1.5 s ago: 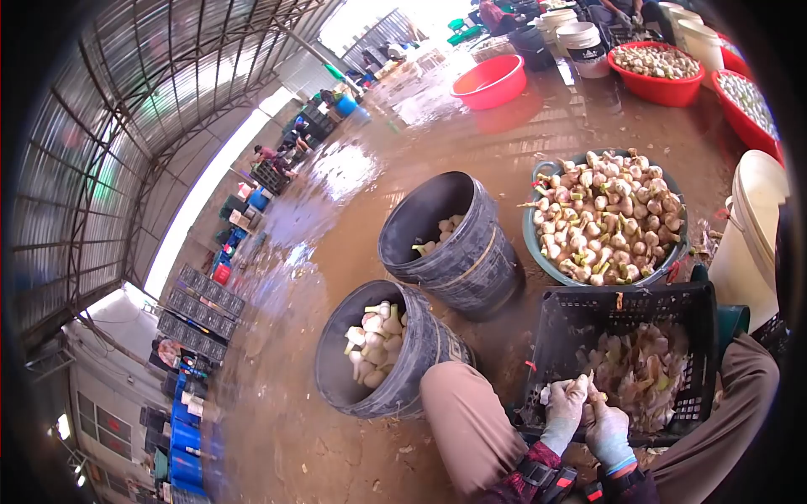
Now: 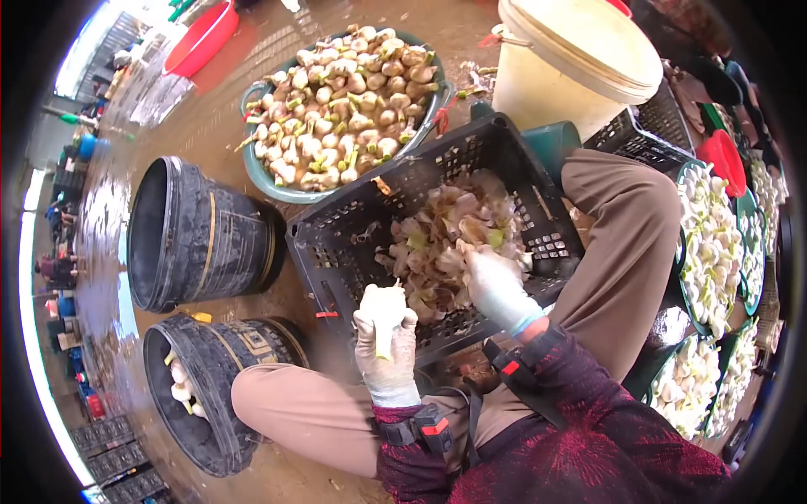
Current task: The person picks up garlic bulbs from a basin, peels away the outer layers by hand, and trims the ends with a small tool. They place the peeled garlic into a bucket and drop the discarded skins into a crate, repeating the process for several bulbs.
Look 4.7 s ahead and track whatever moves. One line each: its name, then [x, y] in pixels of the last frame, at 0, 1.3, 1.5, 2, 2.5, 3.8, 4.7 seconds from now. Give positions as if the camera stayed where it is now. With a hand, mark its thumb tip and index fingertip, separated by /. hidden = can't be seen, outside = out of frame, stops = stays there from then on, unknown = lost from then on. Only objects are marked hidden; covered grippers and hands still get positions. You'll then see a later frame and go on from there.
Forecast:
garlic bulb: [382, 307] [404, 292] [409, 288] [402, 291] [299, 281] hidden hidden
small dark-handled knife: hidden [437, 285] [435, 284] [492, 228] [458, 272] hidden hidden
left hand: [354, 322]/[375, 289] [408, 302]/[400, 289] [413, 304]/[400, 292] [398, 300]/[395, 294] [295, 299]/[302, 284] [301, 134]/[299, 131] [335, 112]/[343, 114]
right hand: [456, 273]/[461, 252] [426, 300]/[440, 282] [430, 297]/[437, 288] [467, 238]/[464, 234] [445, 281]/[446, 278] [433, 276]/[436, 271] [441, 263]/[440, 259]

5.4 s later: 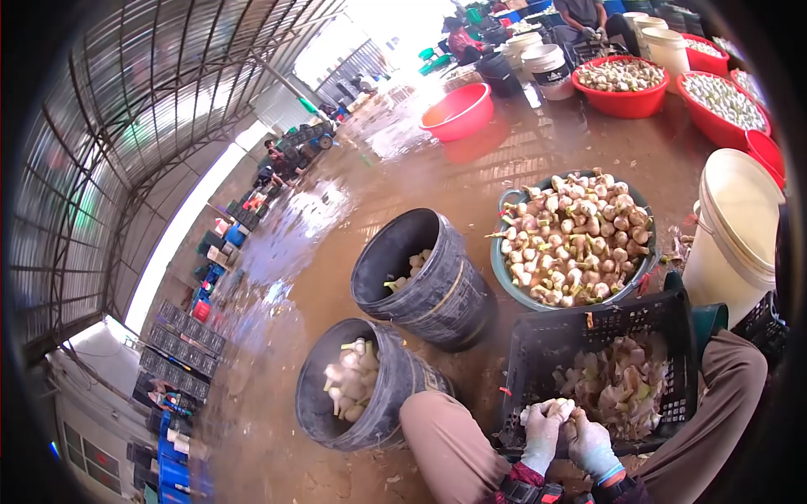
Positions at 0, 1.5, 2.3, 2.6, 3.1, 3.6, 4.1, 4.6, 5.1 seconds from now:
garlic bulb: [561, 409] [565, 411] [578, 409] [563, 399] [574, 402] [572, 404] [571, 400] [401, 258] hidden
small dark-handled knife: hidden [586, 411] [612, 399] [606, 398] [595, 397] [623, 381] [616, 388] hidden hidden
left hand: [565, 405]/[559, 403] [568, 405]/[569, 397] [567, 407]/[576, 395] [548, 404]/[556, 390] [563, 404]/[565, 391] [566, 409]/[569, 400] [562, 408]/[570, 406] [436, 268]/[454, 264] [542, 294]/[538, 286]
right hand: [566, 427]/[574, 413] [574, 418]/[582, 413] [596, 398]/[593, 397] [603, 401]/[615, 387] [586, 401]/[593, 403] [612, 374]/[621, 373] [603, 385]/[611, 377] [584, 408]/[592, 409] [584, 401]/[588, 400]

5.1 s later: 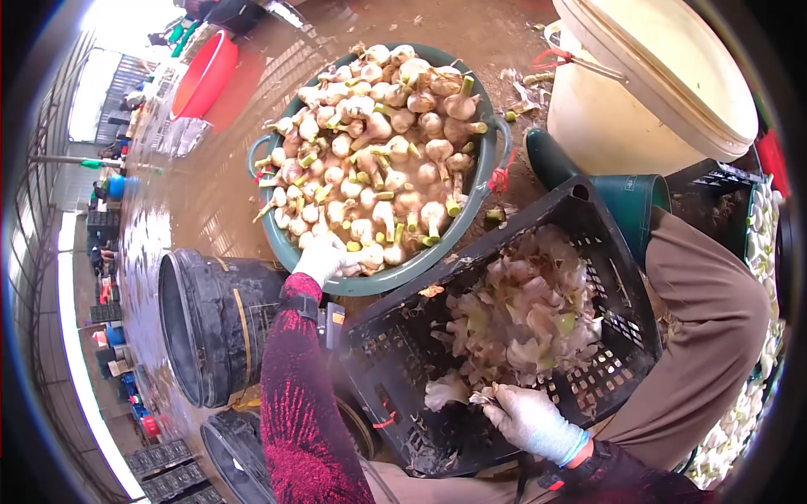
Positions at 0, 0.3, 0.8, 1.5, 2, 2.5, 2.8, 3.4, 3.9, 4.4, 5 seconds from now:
garlic bulb: hidden hidden [461, 484] [459, 399] [456, 363] [451, 457] [460, 456] [462, 443] [478, 448] [476, 441] [454, 456]
left hand: [353, 263]/[343, 251] [322, 287]/[326, 278] [430, 498]/[456, 467] [452, 366]/[447, 357] [455, 358]/[455, 351] [441, 456]/[455, 443] [451, 457]/[462, 455] [438, 439]/[455, 423] [456, 465]/[465, 416] [469, 442]/[472, 422] [432, 472]/[437, 442]
right hand: [487, 411]/[494, 402] [484, 421]/[478, 416] [490, 471]/[471, 461] [546, 380]/[547, 358] [524, 394]/[523, 370] [481, 470]/[473, 436] [483, 458]/[479, 433] [495, 443]/[510, 423] [492, 443]/[493, 434] [482, 437]/[491, 417] [513, 411]/[525, 389]

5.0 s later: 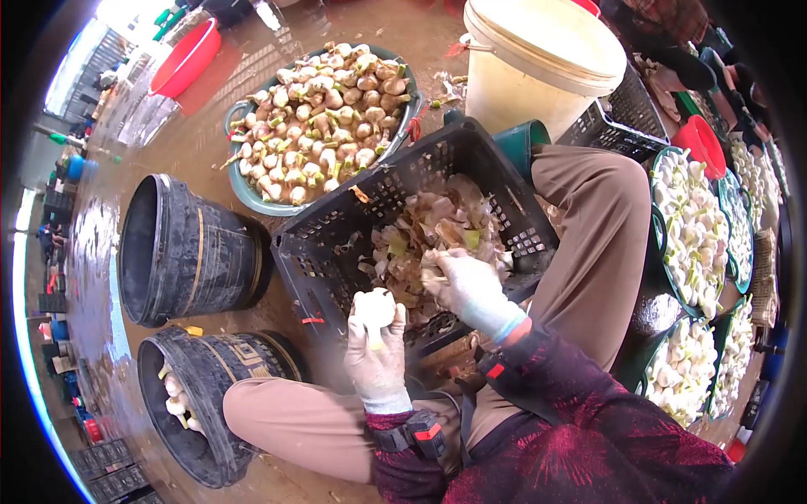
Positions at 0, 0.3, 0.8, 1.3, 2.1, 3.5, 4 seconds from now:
garlic bulb: [375, 309] [388, 301] [395, 294] [390, 295] [390, 289] [230, 319] hidden
small dark-handled knife: [414, 292] [412, 292] [418, 288] hidden hidden [434, 275] [429, 283]
left hand: [355, 324]/[359, 296] [382, 309]/[372, 291] [391, 306]/[392, 296] [392, 308]/[383, 296] [387, 300]/[395, 297] [228, 326]/[240, 317] [260, 181]/[259, 178]
right hand: [427, 282]/[435, 261] [406, 303]/[412, 290] [416, 294]/[421, 276] [411, 285]/[420, 280] [405, 303]/[420, 293] [413, 285]/[413, 282] [419, 287]/[418, 275]

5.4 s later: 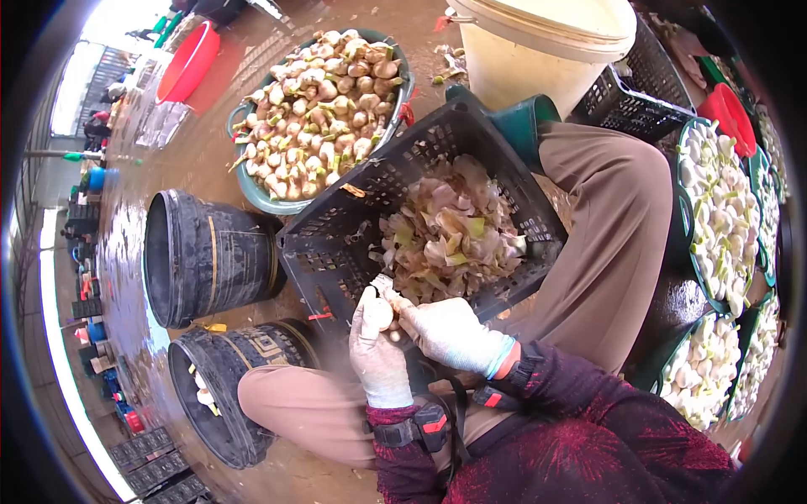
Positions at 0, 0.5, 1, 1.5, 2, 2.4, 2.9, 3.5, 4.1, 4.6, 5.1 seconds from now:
garlic bulb: [381, 314] [379, 316] [368, 322] [382, 309] [395, 287] [396, 288] [381, 287] [397, 271] [375, 310] [375, 295] [377, 305]
small dark-handled knife: hidden hidden hidden hidden hidden hidden hidden hidden [411, 279] [422, 267] [407, 269]
left hand: [376, 313]/[374, 287] [376, 319]/[382, 316] [369, 313]/[376, 328] [376, 302]/[379, 313] [396, 288]/[389, 279] [389, 285]/[386, 286] [367, 280]/[361, 277] [392, 267]/[385, 264] [369, 327]/[364, 310] [373, 307]/[372, 293] [373, 320]/[380, 309]
right hand: [407, 326]/[393, 300] [413, 337]/[406, 322] [406, 310]/[403, 293] [397, 319]/[389, 307] [395, 306]/[391, 293] [400, 294]/[399, 279] [426, 238]/[422, 231] [403, 299]/[403, 298] [402, 288]/[402, 275] [400, 276]/[407, 270] [386, 281]/[387, 279]

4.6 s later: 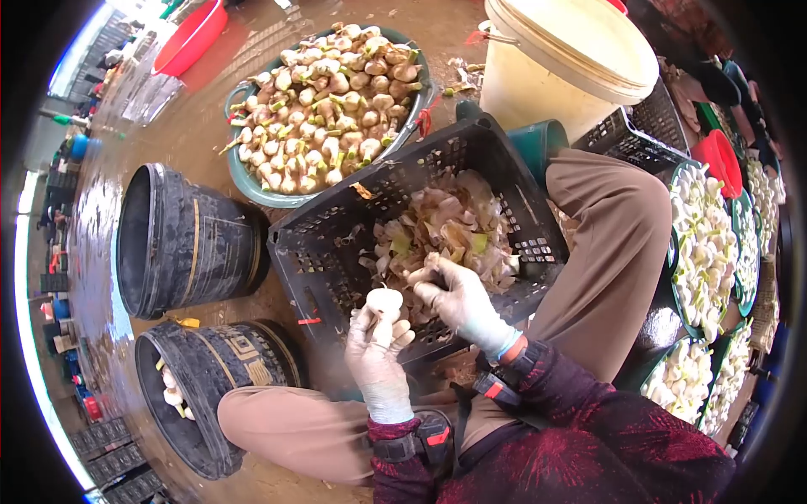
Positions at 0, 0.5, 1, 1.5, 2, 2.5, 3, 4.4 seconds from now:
garlic bulb: [383, 304] [388, 315] [122, 246] hidden hidden hidden hidden hidden
small dark-handled knife: [436, 278] [425, 279] [437, 282] [431, 278] [426, 277] hidden hidden [455, 262]
left hand: [382, 316]/[379, 301] [384, 330]/[390, 319] [123, 283]/[134, 245] [293, 174]/[300, 148] [279, 163]/[286, 164] [365, 305]/[389, 330] [358, 311]/[381, 313] [358, 329]/[368, 296]
right hand: [414, 286]/[419, 280] [403, 290]/[400, 288] [421, 290]/[416, 283] [416, 280]/[422, 276] [411, 280]/[401, 271] [409, 323]/[388, 293] [416, 328]/[407, 301] [434, 265]/[438, 264]

